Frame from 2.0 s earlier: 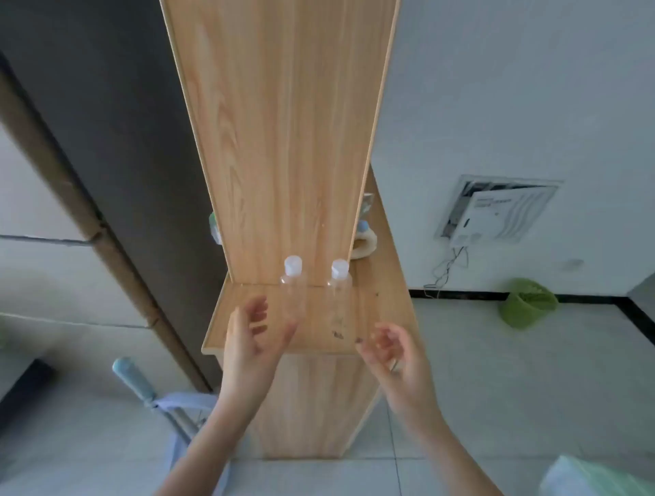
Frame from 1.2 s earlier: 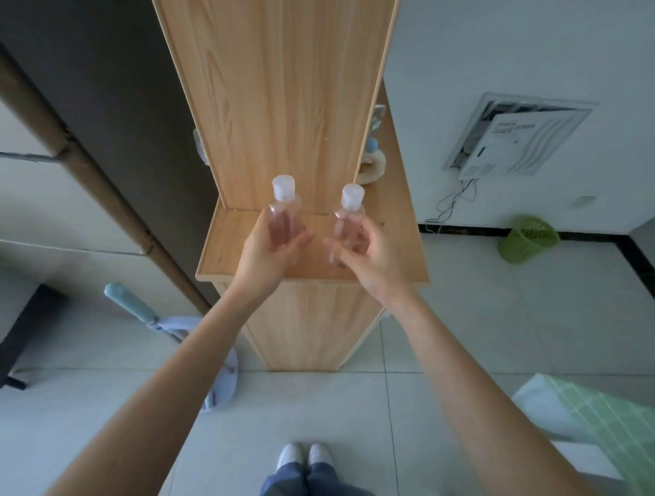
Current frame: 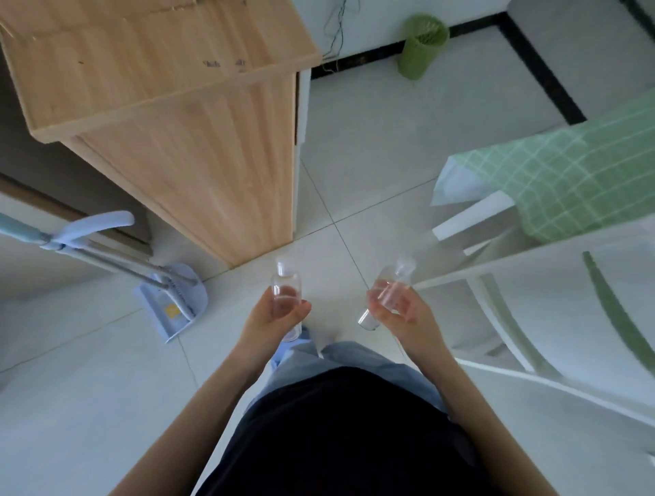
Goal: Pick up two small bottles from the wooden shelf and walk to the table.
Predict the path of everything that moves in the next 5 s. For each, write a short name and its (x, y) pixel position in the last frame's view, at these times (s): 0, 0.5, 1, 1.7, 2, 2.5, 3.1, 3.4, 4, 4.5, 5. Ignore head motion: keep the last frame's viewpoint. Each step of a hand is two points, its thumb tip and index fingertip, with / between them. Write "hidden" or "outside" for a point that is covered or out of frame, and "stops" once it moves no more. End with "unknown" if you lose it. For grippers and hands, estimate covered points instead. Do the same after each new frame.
small clear plastic bottle: (287, 299) (403, 394) outside outside outside outside outside outside outside outside outside
small clear plastic bottle: (385, 297) (522, 462) outside outside outside outside outside outside outside outside outside
small white bottle cap: (285, 267) (426, 374) outside outside outside outside outside outside outside outside outside
small white bottle cap: (405, 267) (566, 456) outside outside outside outside outside outside outside outside outside
left hand: (309, 304)/(300, 296) (423, 408)/(415, 392) outside outside outside outside outside outside outside outside outside
right hand: (367, 305)/(371, 293) (486, 457)/(505, 444) outside outside outside outside outside outside outside outside outside

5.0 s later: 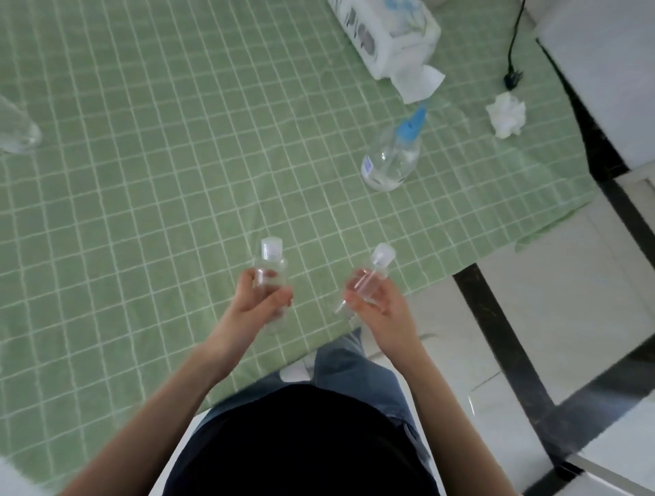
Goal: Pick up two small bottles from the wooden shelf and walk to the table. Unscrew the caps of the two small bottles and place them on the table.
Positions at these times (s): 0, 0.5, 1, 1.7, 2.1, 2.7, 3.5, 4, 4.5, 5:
small clear plastic bottle: (270, 285) (335, 251) (283, 206) (279, 199) (288, 208) stops
small clear plastic bottle: (363, 284) (435, 195) (401, 170) (399, 232) (424, 279) (424, 324) (417, 328) (410, 331) (417, 340) (378, 269)
small white bottle cap: (271, 248) (327, 221) (272, 180) (267, 176) (281, 186) stops
small white bottle cap: (383, 255) (400, 187) (353, 159) (337, 155) (356, 181) (377, 235) (366, 244) (361, 245) (364, 229) (348, 210)
left hand: (290, 289)/(281, 274) (354, 249)/(328, 244) (297, 209)/(281, 192) (294, 207)/(273, 184) (356, 256)/(294, 211) (350, 259)/(333, 240) (362, 276)/(338, 250) (356, 279)/(331, 253) (348, 280)/(328, 260) (334, 208)/(316, 186)
right hand: (342, 293)/(347, 273) (387, 234)/(377, 214) (344, 203)/(334, 182) (327, 202)/(322, 181) (347, 234)/(331, 202) (376, 245)/(354, 220) (356, 252)/(348, 245) (355, 254)/(340, 244) (359, 230)/(353, 230) (346, 207)/(352, 203)

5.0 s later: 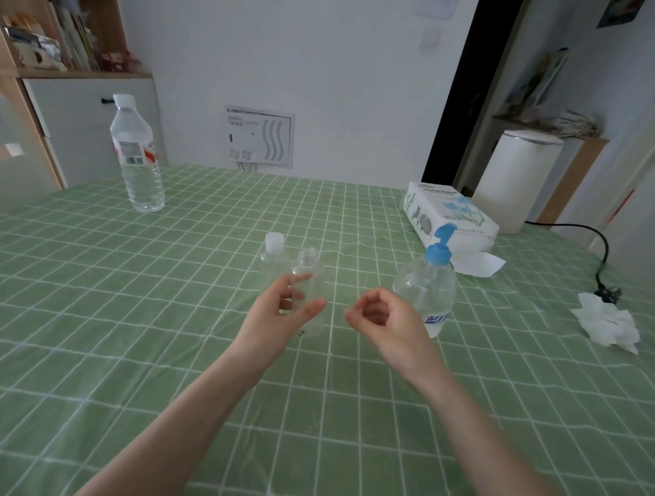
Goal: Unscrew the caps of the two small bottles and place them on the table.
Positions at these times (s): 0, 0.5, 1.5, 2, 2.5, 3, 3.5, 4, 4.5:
small clear plastic bottle: (273, 268) (273, 268) (271, 269) (314, 333) (296, 350) (297, 353) (287, 356) (224, 335) (222, 336)
small clear plastic bottle: (306, 291) (323, 281) stops
small white bottle cap: (274, 241) (274, 241) (274, 237) (340, 299) (324, 324) (324, 326) (322, 327) (302, 333) (287, 337)
left hand: (324, 296)/(316, 268) (332, 287)/(313, 267) (292, 270)/(271, 264) (325, 353)/(313, 326) (320, 377)/(299, 337) (313, 385)/(293, 339) (307, 387)/(289, 345) (231, 318)/(250, 316) (228, 316)/(248, 315)
right hand: (342, 310)/(351, 307) (333, 310)/(343, 296) (339, 329)/(343, 317) (310, 292)/(330, 304) (305, 317)/(324, 320) (310, 322)/(317, 323) (310, 329)/(305, 326) (279, 329)/(291, 319) (275, 339)/(289, 332)

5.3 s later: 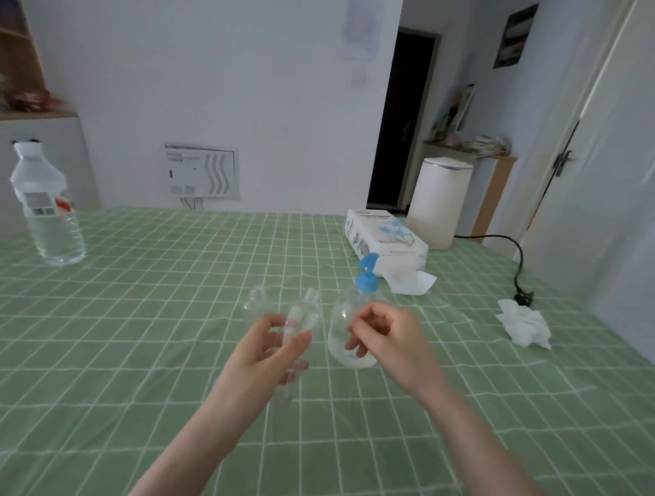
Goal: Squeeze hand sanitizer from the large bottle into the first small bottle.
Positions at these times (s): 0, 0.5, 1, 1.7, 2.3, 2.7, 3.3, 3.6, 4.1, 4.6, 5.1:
small clear plastic bottle: (297, 337) (342, 310) (341, 301) (338, 307) (341, 301) (343, 300) (342, 303) (343, 301) (342, 302) (343, 306) (341, 308)
left hand: (307, 334)/(305, 326) (355, 308)/(350, 303) (352, 298)/(352, 284) (351, 304)/(352, 288) (351, 298)/(357, 289) (351, 296)/(355, 286) (353, 297)/(356, 287) (354, 295)/(359, 283) (353, 294)/(357, 286) (354, 298)/(359, 291) (353, 300)/(355, 292)
right hand: (349, 323)/(348, 336) (401, 245)/(392, 254) (355, 239)/(344, 260) (353, 262)/(341, 272) (352, 260)/(343, 269) (348, 252)/(341, 265) (342, 251)/(335, 261) (338, 255)/(335, 261) (340, 252)/(343, 256) (340, 261)/(342, 261) (341, 271)/(337, 267)

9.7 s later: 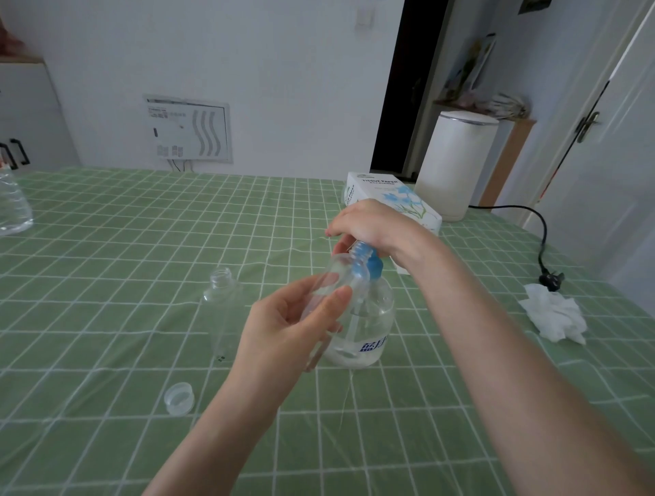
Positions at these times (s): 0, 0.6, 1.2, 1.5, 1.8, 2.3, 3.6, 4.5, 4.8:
right hand: (331, 231)/(332, 233) (331, 226)/(337, 229) (329, 234)/(327, 238) (328, 194)/(326, 212) (325, 203)/(327, 230) (325, 202)/(328, 229) (320, 218)/(328, 238) (324, 218)/(333, 234) (328, 218)/(330, 231)

